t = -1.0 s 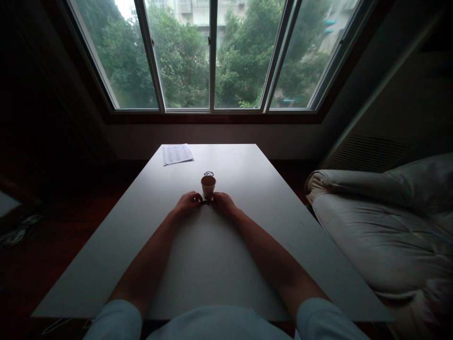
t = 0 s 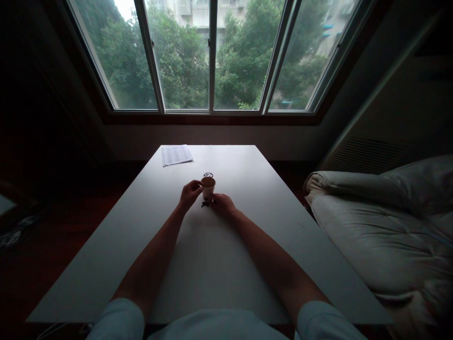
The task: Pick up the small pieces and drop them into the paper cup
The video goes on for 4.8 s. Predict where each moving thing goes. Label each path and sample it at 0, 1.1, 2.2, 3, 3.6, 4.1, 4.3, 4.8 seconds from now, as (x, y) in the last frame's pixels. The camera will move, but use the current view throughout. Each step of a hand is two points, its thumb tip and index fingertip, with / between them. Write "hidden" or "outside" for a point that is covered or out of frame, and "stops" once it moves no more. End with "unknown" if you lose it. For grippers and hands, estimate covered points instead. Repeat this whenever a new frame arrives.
small dark piece: hidden hidden (209, 201) (211, 200) (211, 200) (209, 193) (210, 184) hidden
left hand: (204, 188)/(203, 186) (202, 208)/(204, 203) (198, 203)/(201, 203) (198, 204)/(200, 203) (197, 203)/(200, 202) stops
right hand: (212, 203)/(209, 201) (219, 182)/(218, 183) (209, 206)/(206, 203) (212, 204)/(208, 201) (212, 204)/(209, 201) (210, 196)/(209, 193) (212, 188)/(212, 185) (221, 185)/(220, 183)

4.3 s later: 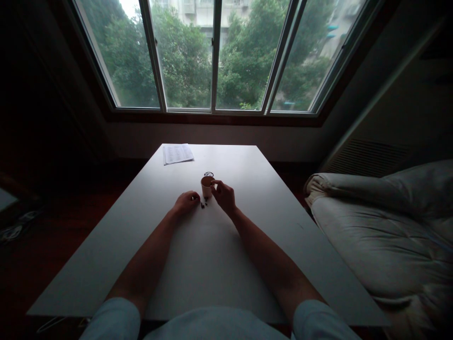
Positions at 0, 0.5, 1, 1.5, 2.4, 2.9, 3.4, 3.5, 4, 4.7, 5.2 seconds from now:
small dark piece: (199, 199) (199, 199) (203, 184) (204, 183) hidden hidden hidden hidden hidden hidden hidden
small dark piece: hidden hidden hidden hidden hidden hidden (201, 201) (201, 201) (201, 202) (201, 191) (204, 182)
left hand: (198, 200)/(200, 200) (199, 199)/(200, 199) (203, 185)/(204, 185) (204, 185)/(204, 184) (201, 199)/(203, 196) (200, 202)/(203, 200) (198, 205)/(202, 204) (198, 204)/(202, 204) (199, 203)/(201, 203) (200, 195)/(201, 193) (201, 187)/(204, 183)
right hand: (213, 188)/(212, 184) (222, 184)/(221, 183) (222, 188)/(220, 188) (220, 191)/(218, 190) (212, 202)/(207, 199) (212, 201)/(208, 200) (211, 202)/(209, 199) (211, 201)/(209, 199) (212, 193)/(211, 191) (221, 185)/(220, 187) (221, 186)/(220, 188)

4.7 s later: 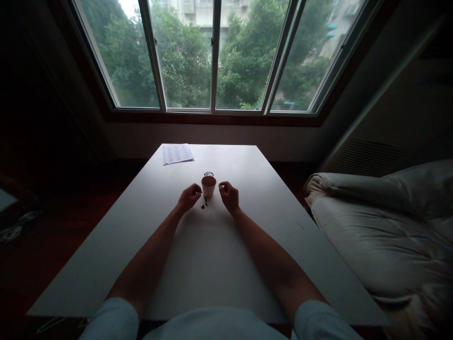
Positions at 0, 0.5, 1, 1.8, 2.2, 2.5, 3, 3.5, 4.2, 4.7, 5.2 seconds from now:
small dark piece: (201, 192) (204, 182) hidden hidden hidden hidden hidden hidden hidden hidden hidden
small dark piece: hidden hidden hidden (202, 204) (201, 201) (202, 200) (204, 193) (205, 181) hidden hidden hidden
small dark piece: hidden hidden hidden hidden hidden (212, 201) (212, 199) (212, 199) (210, 190) hidden hidden
left hand: (200, 195)/(201, 193) (202, 188)/(204, 184) (199, 187)/(201, 184) (201, 205)/(202, 204) (199, 204)/(201, 203) (199, 204)/(202, 201) (204, 195)/(205, 196) (204, 181)/(205, 181) (200, 196)/(202, 194) (200, 203)/(203, 201) (202, 203)/(202, 202)
right hand: (222, 185)/(220, 187) (222, 187)/(220, 188) (221, 188)/(219, 190) (210, 204)/(208, 201) (210, 201)/(209, 200) (210, 200)/(211, 200) (211, 200)/(210, 199) (211, 200)/(210, 199) (210, 192)/(210, 192) (216, 185)/(215, 184) (208, 195)/(208, 196)

